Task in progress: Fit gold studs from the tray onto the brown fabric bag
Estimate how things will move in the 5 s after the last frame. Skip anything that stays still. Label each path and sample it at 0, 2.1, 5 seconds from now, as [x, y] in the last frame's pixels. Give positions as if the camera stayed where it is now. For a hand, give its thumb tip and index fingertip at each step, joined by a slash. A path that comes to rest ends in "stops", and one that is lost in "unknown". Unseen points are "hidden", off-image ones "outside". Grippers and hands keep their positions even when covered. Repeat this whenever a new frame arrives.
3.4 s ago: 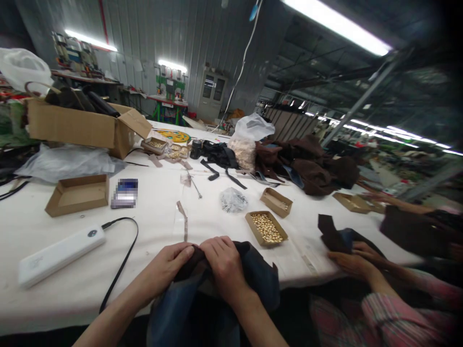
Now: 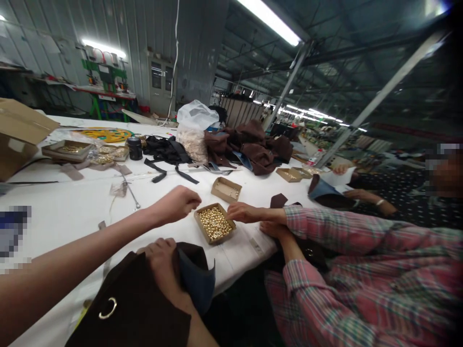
brown fabric bag with blue lining: [148, 299] outside [157, 290]
gold stud: [196, 207] [88, 314] hidden
left hand: [196, 204]/[199, 209] [69, 309]/[100, 310] [128, 218]/[128, 223]
right hand: [152, 238]/[154, 245] [116, 327]/[97, 320] unknown

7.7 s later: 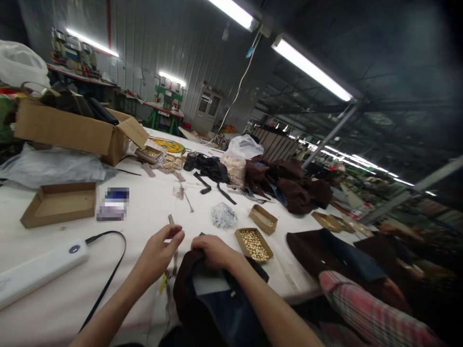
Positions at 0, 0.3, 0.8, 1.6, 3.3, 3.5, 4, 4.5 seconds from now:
brown fabric bag with blue lining: [213, 299] [215, 310] [249, 336] [251, 323] [245, 288] [244, 310] [240, 329] [235, 334]
gold stud: hidden hidden hidden hidden [263, 242] [259, 250] [244, 281] [241, 284]
left hand: [182, 233]/[182, 232] [208, 279]/[215, 257] [230, 321]/[244, 293] [246, 302]/[248, 314] [266, 244]/[257, 250] [254, 260]/[248, 261] [245, 285]/[244, 285] [236, 287]/[252, 291]
right hand: [205, 259]/[194, 256] [224, 265]/[218, 260] [254, 305]/[244, 299] [250, 295]/[250, 304] [309, 250]/[304, 241] [269, 284]/[257, 278] [257, 298]/[249, 295] [254, 299]/[245, 296]

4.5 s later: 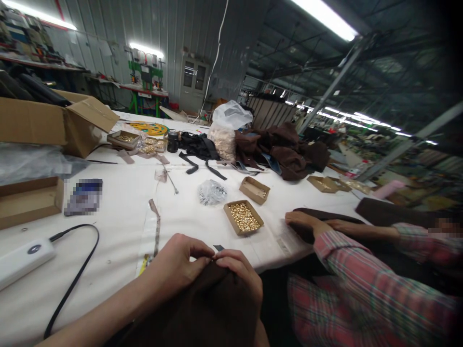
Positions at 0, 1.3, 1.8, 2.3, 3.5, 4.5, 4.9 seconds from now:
brown fabric bag with blue lining: [204, 308] [207, 309] [204, 295] [202, 305] [188, 292] [194, 282] [173, 308]
left hand: [208, 261]/[225, 263] [214, 273]/[216, 248] [201, 287]/[213, 244] [212, 291]/[181, 284] [166, 263]/[159, 270] [157, 257]/[164, 255] [153, 272]/[158, 271]
right hand: [228, 270]/[218, 269] [229, 258]/[223, 252] [222, 250]/[225, 242] [223, 249]/[228, 235] [172, 262]/[173, 260] unknown

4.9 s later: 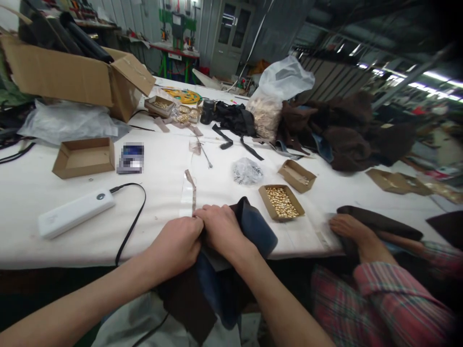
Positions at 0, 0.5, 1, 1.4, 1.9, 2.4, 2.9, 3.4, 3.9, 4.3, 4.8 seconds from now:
brown fabric bag with blue lining: [216, 270] [209, 272] [217, 290] [220, 307] [221, 311] [221, 317] [217, 322] [236, 309] [257, 304] [262, 280] [260, 250]
left hand: [197, 236]/[201, 236] [182, 223]/[187, 223] [193, 264]/[206, 249] [191, 278]/[205, 268] [199, 270]/[223, 265] [206, 278]/[213, 284] [205, 275]/[202, 292] [216, 272]/[241, 264] [234, 277]/[250, 262] [225, 241]/[232, 240] [290, 198]/[285, 200]
right hand: [204, 221]/[198, 220] [201, 237]/[190, 233] [226, 246]/[215, 241] [242, 276]/[232, 267] [243, 280]/[236, 276] [250, 288]/[238, 283] [233, 270]/[217, 267] [257, 275]/[244, 263] [287, 289]/[271, 266] [264, 236]/[253, 230] [255, 227]/[245, 225]

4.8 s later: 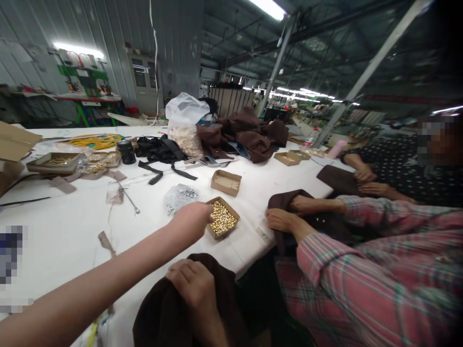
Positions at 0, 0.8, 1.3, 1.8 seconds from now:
brown fabric bag with blue lining: [184, 307] [189, 297] outside outside
gold stud: hidden hidden [175, 277] [161, 334]
left hand: [206, 219]/[204, 222] [222, 212]/[218, 213] [178, 265]/[180, 271] [154, 338]/[162, 340]
right hand: [170, 280]/[167, 280] [171, 278]/[169, 280] [183, 310]/[171, 309] outside/[165, 346]

